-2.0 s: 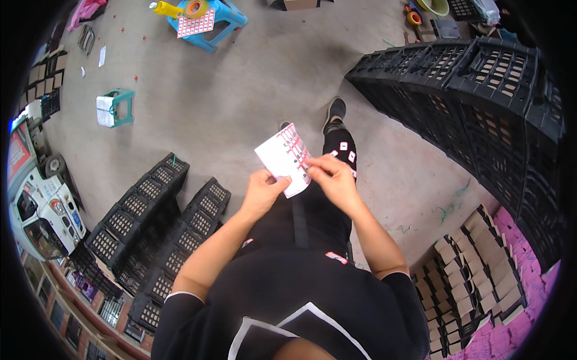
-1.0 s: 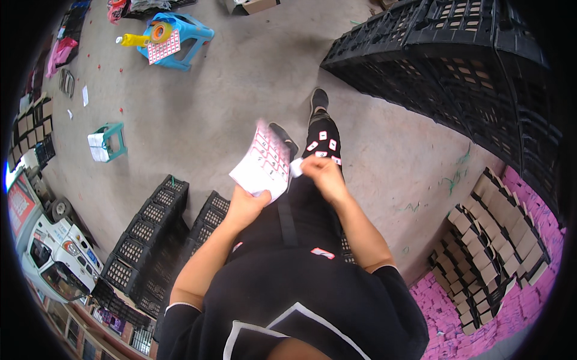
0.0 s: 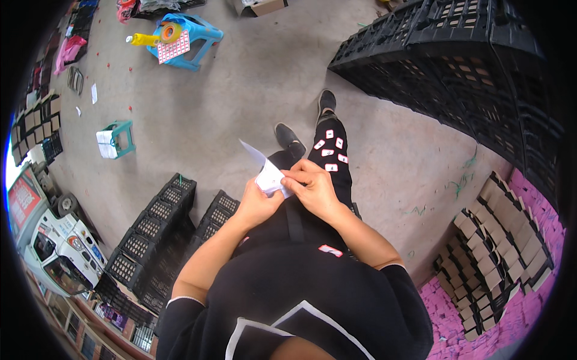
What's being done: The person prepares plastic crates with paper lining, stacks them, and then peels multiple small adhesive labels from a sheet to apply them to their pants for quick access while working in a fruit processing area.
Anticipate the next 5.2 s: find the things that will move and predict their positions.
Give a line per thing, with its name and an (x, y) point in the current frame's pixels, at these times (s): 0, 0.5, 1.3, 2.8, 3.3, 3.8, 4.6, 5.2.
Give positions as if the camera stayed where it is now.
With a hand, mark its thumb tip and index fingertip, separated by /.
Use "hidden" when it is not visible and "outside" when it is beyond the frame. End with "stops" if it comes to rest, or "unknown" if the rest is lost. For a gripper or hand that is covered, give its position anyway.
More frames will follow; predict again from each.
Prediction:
white sheet of red-bordered labels: (268, 174) (287, 163) (293, 152) (302, 154) (283, 160) (293, 168) (285, 168) (288, 162)
small red-bordered label: hidden hidden hidden (288, 162) (287, 178) (341, 128) hidden hidden
right hand: (285, 181)/(283, 173) (346, 172)/(345, 168) (333, 160)/(345, 139) (318, 165)/(324, 138) (294, 187)/(295, 175) (343, 129)/(344, 130) (297, 174)/(297, 165) (336, 119)/(337, 120)

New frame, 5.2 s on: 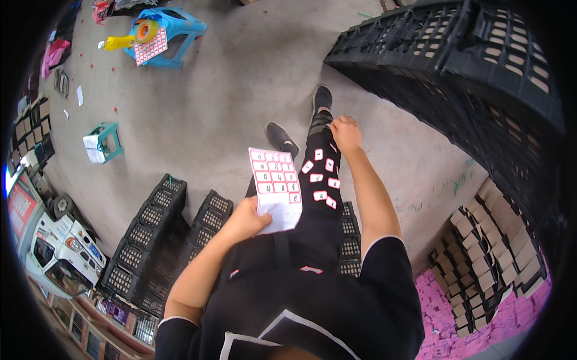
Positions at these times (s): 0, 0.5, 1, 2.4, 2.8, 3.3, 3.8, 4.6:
white sheet of red-bordered labels: (276, 189) (277, 184) (273, 193) (265, 183) (263, 184) (267, 180) (262, 176) (264, 188)
small red-bordered label: (295, 198) (294, 180) (295, 196) (297, 147) (321, 141) stops
small red-bordered label: hidden hidden hidden (250, 180) (250, 181) (253, 179) (253, 176) (265, 208)
left hand: (270, 216)/(275, 211) (268, 206)/(275, 193) (270, 218)/(285, 193) (259, 208)/(269, 193) (257, 210)/(266, 196) (261, 207)/(270, 195) (266, 203)/(273, 192) (264, 215)/(263, 212)
right hand: (332, 127)/(333, 128) (317, 156)/(314, 150) (299, 206)/(294, 191) (314, 140)/(310, 145) (332, 138)/(336, 133) (335, 128)/(338, 123) (279, 164)/(276, 152) (273, 212)/(269, 206)

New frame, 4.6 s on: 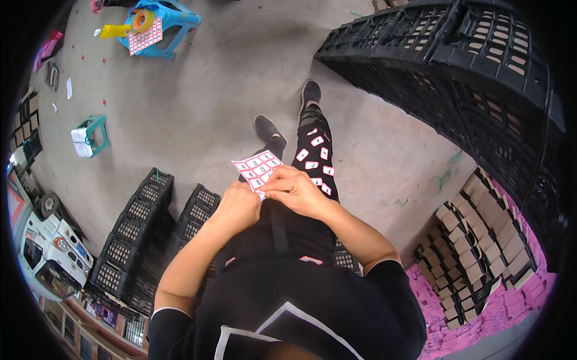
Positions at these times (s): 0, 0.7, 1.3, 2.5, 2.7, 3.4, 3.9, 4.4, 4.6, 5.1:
white sheet of red-bordered labels: (259, 173) (261, 170) (269, 182) (269, 180) (268, 189) (267, 195) (261, 184) (270, 183) (279, 182) (272, 193)
small red-bordered label: (261, 192) (325, 149) hidden hidden hidden hidden hidden hidden hidden hidden
small red-bordered label: hidden hidden hidden hidden hidden hidden (248, 176) (253, 171) (259, 178) (271, 184)
left hand: (257, 200)/(257, 198) (259, 191)/(260, 188) (266, 196)/(273, 186) (269, 199)/(275, 180) (269, 205)/(276, 185) (262, 215)/(276, 197) (251, 211)/(261, 199) (262, 205)/(269, 192) (265, 202)/(271, 192) (272, 216)/(274, 205)
right hand: (269, 196)/(264, 189) (330, 147)/(328, 152) (280, 186)/(277, 177) (294, 186)/(292, 169) (293, 190)/(291, 178) (295, 190)/(292, 191) (330, 156)/(330, 156) (301, 188)/(293, 178) (299, 194)/(297, 175) (279, 207)/(277, 200)

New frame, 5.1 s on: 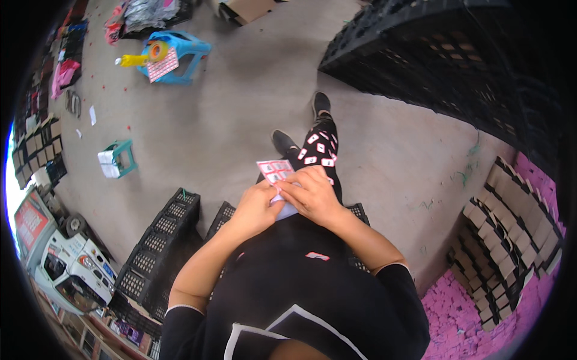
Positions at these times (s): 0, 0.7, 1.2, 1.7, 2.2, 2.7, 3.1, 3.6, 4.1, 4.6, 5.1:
white sheet of red-bordered labels: (279, 180) (285, 191) (272, 184) (267, 181) (263, 180) (267, 179) (271, 182) (275, 181) (284, 190) (374, 168) (336, 172)
small red-bordered label: (278, 173) (292, 180) (317, 134) hidden hidden hidden hidden hidden hidden hidden hidden
small red-bordered label: hidden hidden hidden hidden hidden hidden hidden hidden hidden (393, 163) (355, 167)
left hand: (281, 203)/(282, 193) (275, 204)/(275, 196) (263, 199)/(265, 192) (261, 198)/(261, 191) (262, 190)/(268, 183) (257, 195)/(265, 188) (262, 190)/(269, 185) (254, 183)/(256, 171) (280, 187)/(278, 181) (295, 168)/(291, 166) (311, 165)/(306, 140)
right hand: (285, 192)/(282, 184) (302, 178)/(302, 177) (318, 147)/(319, 146) (315, 138)/(321, 138) (273, 183)/(267, 168) (341, 155)/(342, 158) (333, 170)/(332, 165) (296, 179)/(291, 178) (286, 193)/(277, 185) (390, 190)/(385, 184) (355, 195)/(348, 186)

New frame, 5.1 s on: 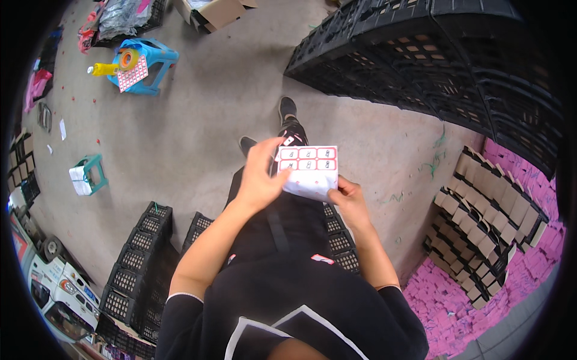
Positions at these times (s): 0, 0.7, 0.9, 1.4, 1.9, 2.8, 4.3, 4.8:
white sheet of red-bordered labels: (309, 171) (329, 192) (340, 181) (337, 179) (321, 184) (310, 197) (347, 189) (281, 199)
small red-bordered label: (326, 165) (284, 160) (296, 175) (295, 174) hidden hidden (296, 187) (296, 187)
small red-bordered label: hidden hidden (338, 170) (336, 166) (319, 174) (301, 181) (279, 170) hidden
small red-bordered label: hidden hidden (321, 171) (319, 166) (303, 176) hidden (330, 176) (254, 191)
left hand: (285, 166)/(279, 142) (282, 170)/(280, 168) (298, 191)/(295, 187) (290, 179)/(287, 178) (291, 170)/(288, 158) (297, 188)/(299, 180) (277, 174)/(277, 170) (254, 209)/(260, 186)
right hand: (329, 191)/(322, 183) (348, 195)/(336, 182) (358, 193)/(350, 181) (354, 194)/(346, 180) (340, 202)/(329, 187) (314, 197)/(308, 198) (360, 194)/(354, 192) (304, 202)/(295, 199)

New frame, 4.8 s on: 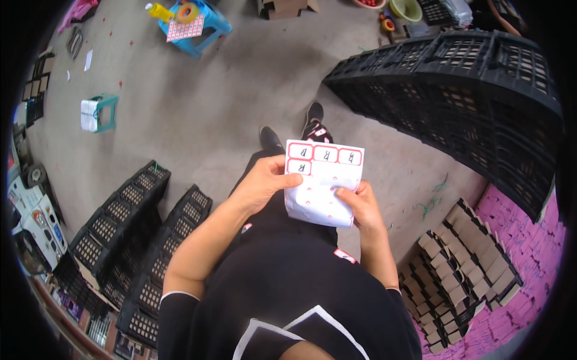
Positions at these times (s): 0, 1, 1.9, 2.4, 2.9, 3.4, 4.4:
white sheet of red-bordered labels: (322, 182) (315, 172) (276, 167) (281, 170) (295, 148) (278, 150) (283, 162)
small red-bordered label: (299, 167) (307, 178) (337, 143) hidden hidden hidden hidden
left hand: (302, 180)/(308, 164) (299, 188)/(310, 181) (261, 167)/(264, 164) (266, 170)/(271, 165) (283, 154)/(286, 150) (277, 160)/(284, 150) (271, 166)/(279, 157)
right hand: (338, 191)/(330, 187) (310, 185)/(313, 176) (339, 142)/(338, 143) (323, 141)/(326, 142) (307, 138)/(307, 131) (287, 151)/(287, 137) (317, 152)/(318, 146)

